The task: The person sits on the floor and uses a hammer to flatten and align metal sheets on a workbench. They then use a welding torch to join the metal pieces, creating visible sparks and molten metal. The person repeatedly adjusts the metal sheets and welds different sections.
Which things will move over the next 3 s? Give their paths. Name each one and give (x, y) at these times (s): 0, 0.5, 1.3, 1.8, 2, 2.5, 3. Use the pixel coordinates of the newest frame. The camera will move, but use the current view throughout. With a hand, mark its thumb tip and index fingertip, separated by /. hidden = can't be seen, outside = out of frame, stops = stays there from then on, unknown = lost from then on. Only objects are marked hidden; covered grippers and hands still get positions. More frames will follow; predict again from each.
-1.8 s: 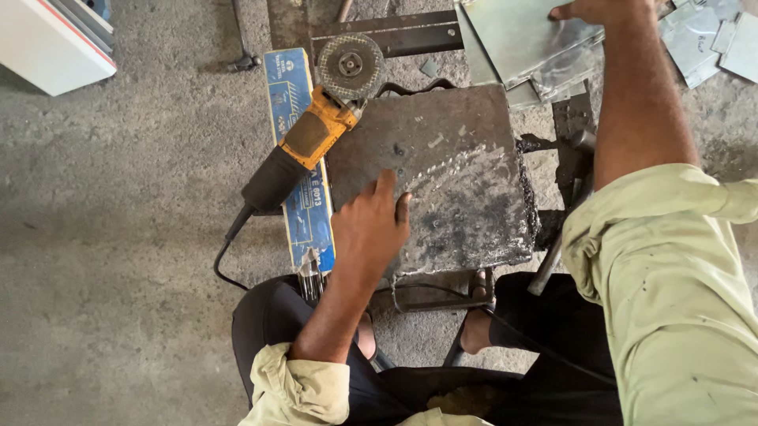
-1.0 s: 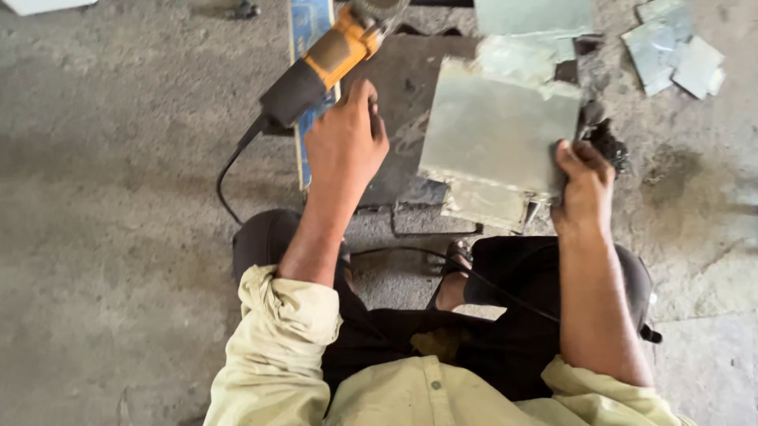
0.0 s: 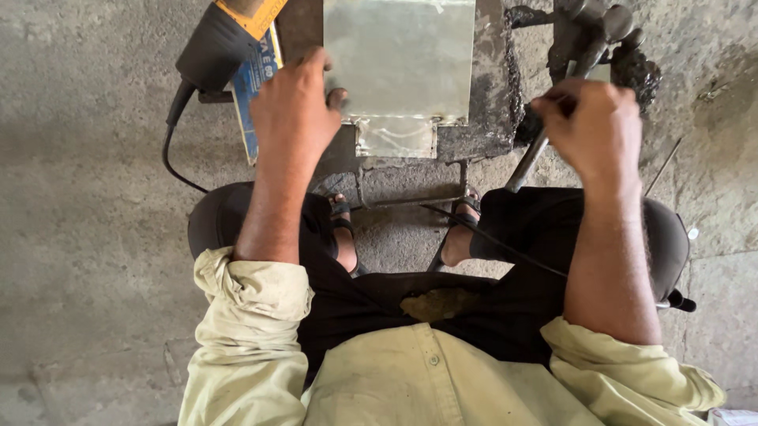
square metal sheet with welded tabs: (399, 57) (399, 57) (399, 57) (399, 57) (399, 57) (399, 57) (399, 90)
ball-peen hammer with metal handle: (568, 89) (568, 89) (568, 89) (568, 89) (568, 89) (568, 89) (565, 108)
left hand: (342, 93)/(322, 69) (320, 66)/(303, 48) (294, 58)/(278, 52) (312, 69)/(304, 57) (318, 75)/(310, 62) (357, 92)/(323, 71) (390, 102)/(320, 56)
right hand: (539, 102)/(545, 94) (444, 201)/(435, 148) (497, 161)/(475, 121) (486, 169)/(477, 125) (551, 164)/(557, 130) (648, 211)/(652, 202) (558, 98)/(633, 57)

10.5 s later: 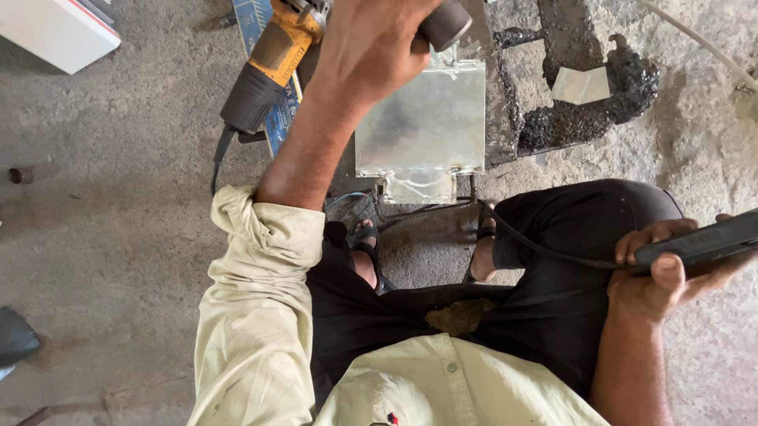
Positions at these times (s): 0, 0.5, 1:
black welding electrode holder with cable: (708, 241) (726, 244) (683, 243)
right hand: (661, 257)/(752, 240) (664, 250)/outside (596, 248)/(721, 248)

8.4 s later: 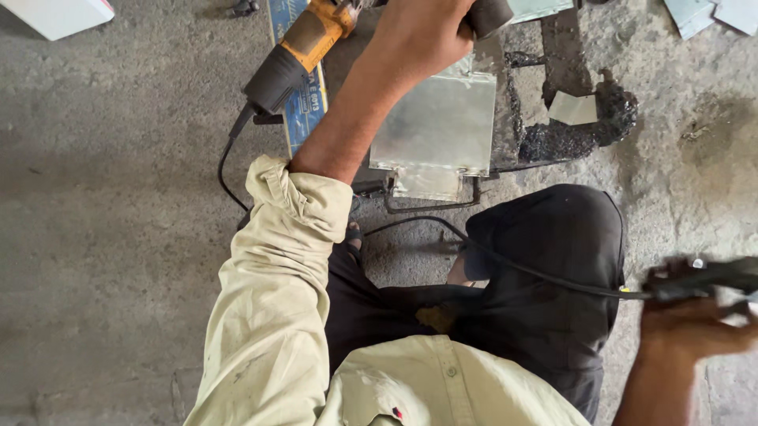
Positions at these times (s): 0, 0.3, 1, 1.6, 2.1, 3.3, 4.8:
ball-peen hammer with metal handle: hidden hidden (454, 215) outside outside (467, 26) (509, 44)
black welding electrode holder with cable: (708, 279) (640, 290) (658, 301) stops
right hand: (755, 310)/(712, 272) (652, 287)/(618, 281) (470, 218)/(472, 175) (550, 17)/outside outside (449, 39)/(454, 12) (506, 145)/(512, 140)

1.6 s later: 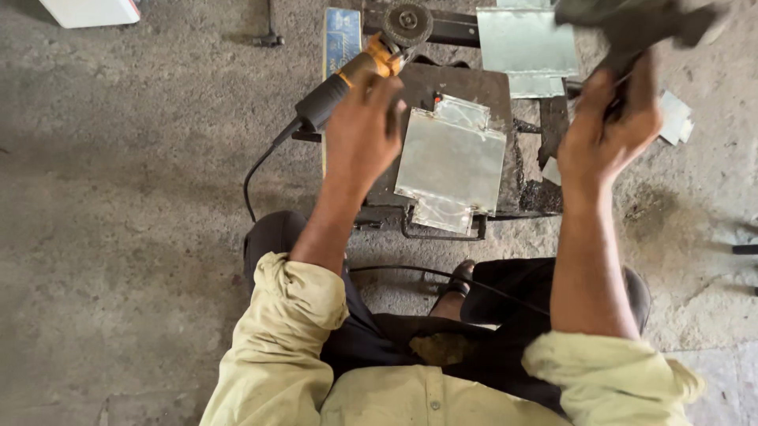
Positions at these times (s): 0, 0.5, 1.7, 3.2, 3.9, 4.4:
square metal sheet with welded tabs: (451, 162) (451, 162) (451, 162) (451, 162) (447, 175) (707, 114)
ball-peen hammer with metal handle: (622, 71) (536, 51) (492, 84) (517, 105) stops
left hand: (399, 106)/(393, 88) (360, 68)/(354, 58) (364, 67)/(356, 60) (400, 108)/(388, 102) (411, 164)/(402, 131) (428, 147)/(417, 132)
right hand: (591, 83)/(603, 58) (517, 55)/(522, 44) (476, 92)/(482, 72) (515, 186)/(518, 184) (502, 186)/(496, 184) (703, 163)/(657, 150)

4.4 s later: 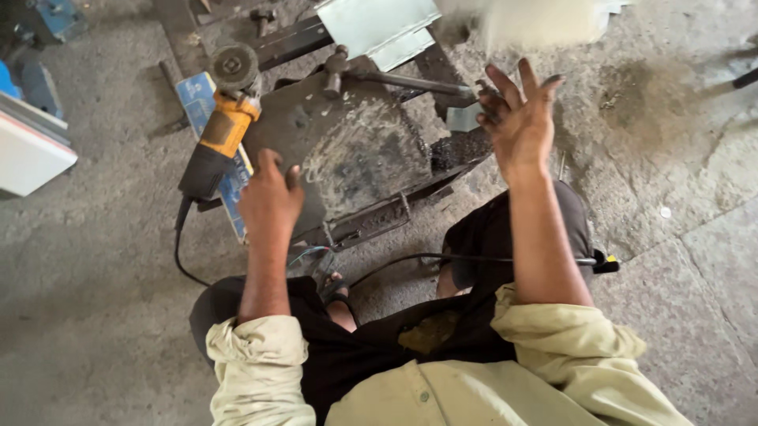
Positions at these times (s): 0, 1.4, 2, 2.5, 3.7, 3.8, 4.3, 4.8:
square metal sheet with tabs: (377, 18) (377, 18) (382, 56) (396, 62) (356, 64) (328, 108) (266, 173) (270, 175)
ball-peen hammer with metal handle: (393, 80) (393, 80) (393, 80) (393, 80) hidden hidden (370, 97) (365, 98)
left hand: (294, 170)/(275, 162) (303, 169)/(286, 156) (298, 168)/(281, 159) (297, 168)/(280, 159) (260, 163)/(237, 159) (259, 166)/(237, 164) (316, 204)/(292, 176) (336, 219)/(298, 163)
right hand: (544, 76)/(509, 77) (402, 77)/(401, 76) (414, 82)/(410, 80) (415, 71)/(444, 40) (426, 37)/(445, 30) (398, 67)/(402, 66) (363, 108)/(367, 107) (375, 117)/(368, 99)

